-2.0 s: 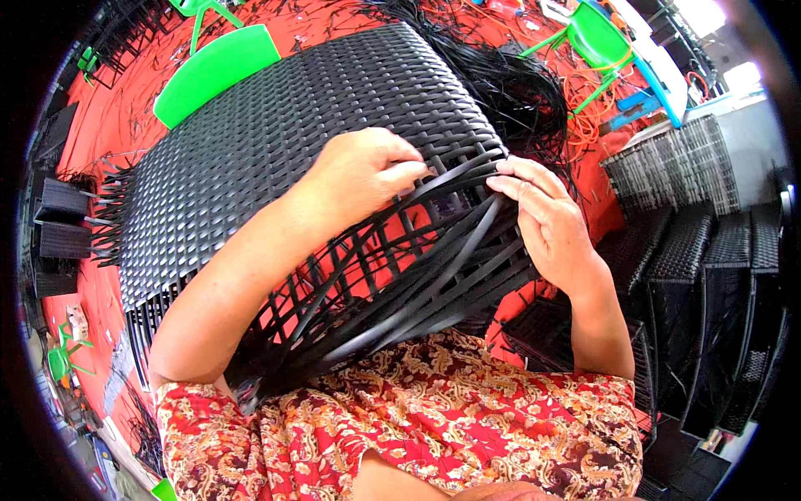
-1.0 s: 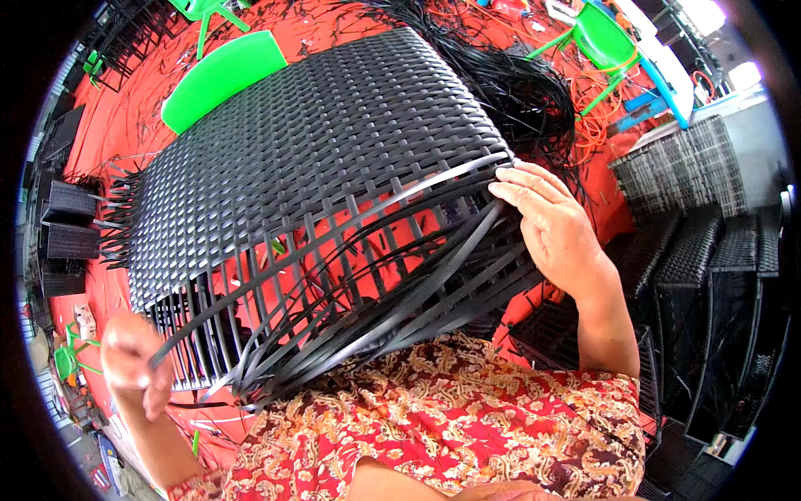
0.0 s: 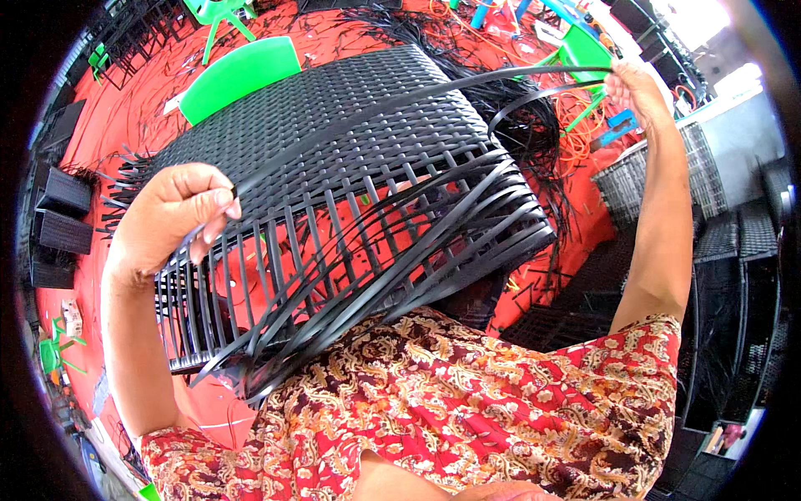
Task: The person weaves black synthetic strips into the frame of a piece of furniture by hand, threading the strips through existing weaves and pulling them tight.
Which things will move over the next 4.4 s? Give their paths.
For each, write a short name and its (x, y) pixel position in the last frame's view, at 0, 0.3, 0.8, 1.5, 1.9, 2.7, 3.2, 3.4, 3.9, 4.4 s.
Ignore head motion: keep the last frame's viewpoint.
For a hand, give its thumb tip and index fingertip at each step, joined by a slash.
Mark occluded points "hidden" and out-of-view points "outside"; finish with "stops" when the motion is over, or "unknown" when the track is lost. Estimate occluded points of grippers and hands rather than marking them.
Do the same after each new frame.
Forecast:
black synthetic weaving strip: (400, 99) (449, 63) (458, 82) (507, 116) (482, 155) (483, 157) (444, 153) (442, 167) (429, 154) (413, 182)
left hand: (230, 189)/(227, 208) (395, 80)/(389, 102) (440, 110)/(434, 129) (462, 165)/(468, 159) (461, 180)/(462, 171) (462, 170)/(459, 161) (430, 159)/(427, 160) (427, 184)/(420, 181) (422, 158)/(422, 155) (400, 191)/(395, 188)
right hand: (611, 61)/(603, 64) (538, 27)/(521, 6) (507, 108)/(509, 119) (622, 103)/(615, 91) (518, 154)/(526, 157) (505, 147)/(512, 146) (446, 148)/(462, 154) (451, 161)/(470, 160) (430, 149)/(435, 146) (424, 174)/(434, 169)

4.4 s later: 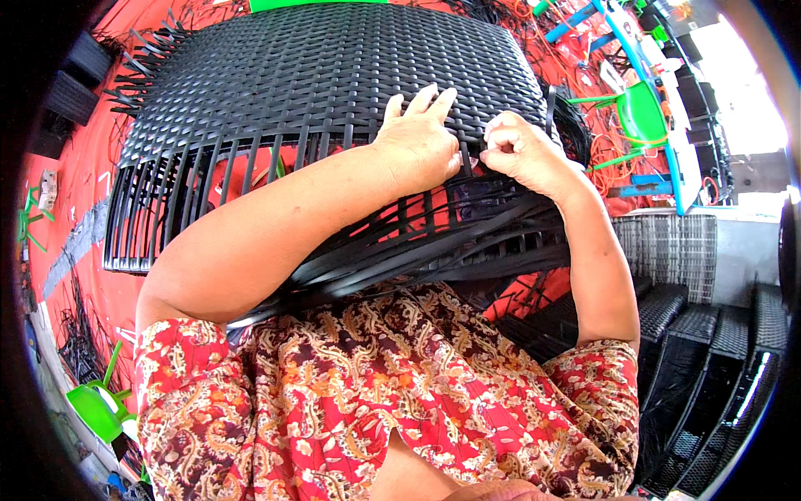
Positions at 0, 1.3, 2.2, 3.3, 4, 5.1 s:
black synthetic weaving strip: (471, 159) (402, 113) (354, 131) (353, 141) (323, 111) (285, 130)
left hand: (454, 162)/(447, 157) (399, 112)/(398, 121) (335, 140)/(334, 134) (345, 151)/(346, 128) (315, 113)/(315, 113) (271, 150)/(274, 142)
right hand: (485, 156)/(496, 156) (414, 118)/(419, 118) (372, 129)/(380, 131) (354, 142)/(358, 149) (333, 113)/(336, 110) (295, 128)/(309, 137)

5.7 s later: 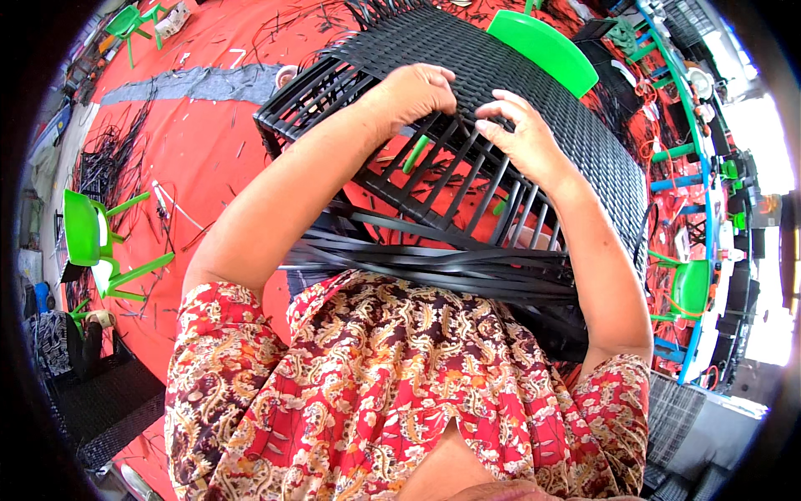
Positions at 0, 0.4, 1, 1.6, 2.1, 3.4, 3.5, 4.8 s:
black synthetic weaving strip: (464, 120) (446, 123) (422, 94) (419, 105) (397, 90) (361, 79) (361, 77) (497, 203)
left hand: (451, 113)/(453, 114) (424, 131)/(432, 124) (407, 92)/(406, 94) (409, 103)/(407, 102) (376, 95)/(381, 89) (349, 84)/(357, 78) (349, 84)/(357, 77) (264, 37)/(270, 31)
right hand: (476, 127)/(482, 123) (462, 131)/(462, 144) (425, 102)/(429, 117) (427, 106)/(438, 113) (407, 85)/(410, 104) (364, 84)/(369, 87) (364, 85)/(370, 86) (657, 279)/(653, 273)

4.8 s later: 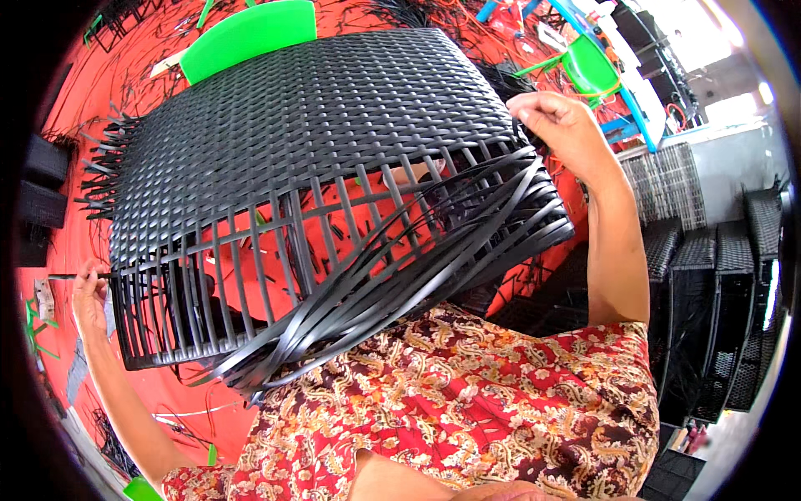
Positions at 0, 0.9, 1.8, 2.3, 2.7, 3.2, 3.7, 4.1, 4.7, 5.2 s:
black synthetic weaving strip: (307, 214) (306, 218) (393, 197) (408, 178) (402, 183) (245, 238) (266, 234) (309, 216) (321, 214) (327, 209)
left hand: (93, 270)/(92, 260) (86, 272)/(86, 263) (369, 199)/(363, 194) (372, 187)/(365, 189) (376, 183)/(359, 182) (403, 186)/(404, 172) (142, 286)/(140, 270) (224, 264)/(222, 246) (198, 246)/(196, 260) (190, 233)/(193, 234)
right hand: (521, 113)/(513, 111) (514, 157)/(509, 146) (514, 171)/(507, 160) (488, 149)/(493, 145) (503, 165)/(498, 154) (514, 143)/(511, 137) (495, 166)/(493, 156) (480, 170)/(476, 158) (484, 156)/(493, 166) (490, 150)/(496, 164)

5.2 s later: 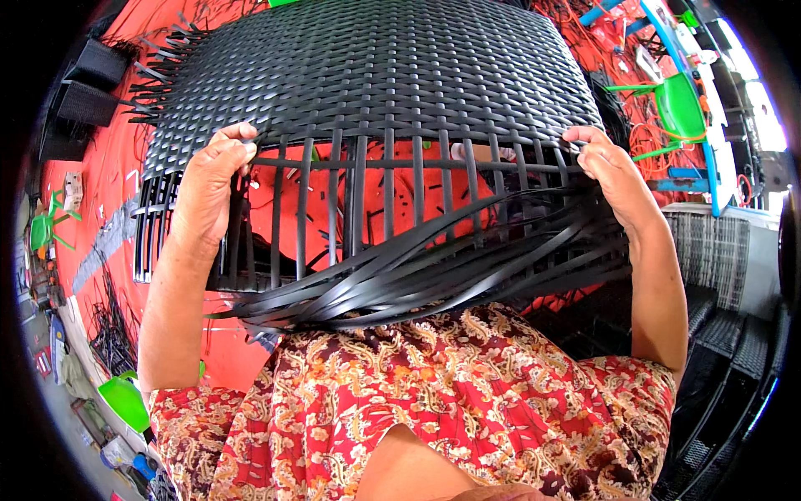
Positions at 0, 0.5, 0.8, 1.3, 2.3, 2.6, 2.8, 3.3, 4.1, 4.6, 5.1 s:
black synthetic weaving strip: (400, 164) (331, 155) (299, 146) (282, 160) (417, 146) (413, 129) (442, 129) hidden hidden hidden hidden
black synthetic weaving strip: hidden hidden hidden hidden hidden hidden (547, 176) (566, 178) (538, 147) (555, 107) (691, 124)
left hand: (248, 150)/(251, 151) (183, 172)/(185, 164) (148, 223)/(151, 235) (119, 173)/(126, 187) (253, 167)/(268, 134) (241, 164)/(254, 136) (289, 125)/(309, 110) (577, 169)/(564, 158) (448, 117)/(423, 140) (291, 193)/(291, 213) (659, 129)/(635, 144)
right hand: (583, 159)/(584, 174) (593, 155)/(593, 145) (577, 165)/(581, 166) (570, 175)/(573, 176) (526, 187)/(527, 164) (589, 184)/(588, 169) (628, 184)/(622, 170) (608, 196)/(600, 178) (555, 245)/(504, 242) (703, 133)/(689, 117) (710, 149)/(670, 107)

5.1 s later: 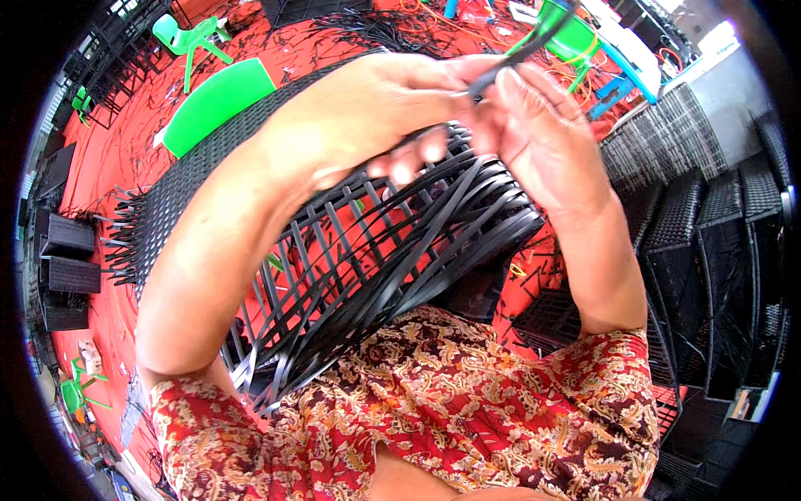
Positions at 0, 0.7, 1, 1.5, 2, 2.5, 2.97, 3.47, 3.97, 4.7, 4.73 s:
black synthetic weaving strip: (513, 59) (496, 107) (482, 136) (492, 149) (484, 159) (478, 162) (447, 157) (447, 171) (438, 156) (436, 177) (437, 177)
left hand: (462, 97)/(457, 124) (439, 124)/(435, 141) (473, 138)/(471, 141) (450, 184)/(446, 175) (457, 181)/(455, 167) (454, 177)/(456, 161) (441, 160)/(442, 161) (438, 182)/(434, 180) (436, 151)/(436, 147) (419, 192)/(414, 184) (419, 192)/(414, 183)
right hand: (527, 68)/(471, 66) (548, 101)/(551, 109) (493, 124)/(492, 125) (512, 135)/(522, 142) (501, 143)/(505, 146) (495, 146)/(499, 147) (454, 156)/(461, 152) (453, 168)/(464, 163) (453, 148)/(460, 143) (438, 172)/(450, 169) (438, 175)/(449, 171)

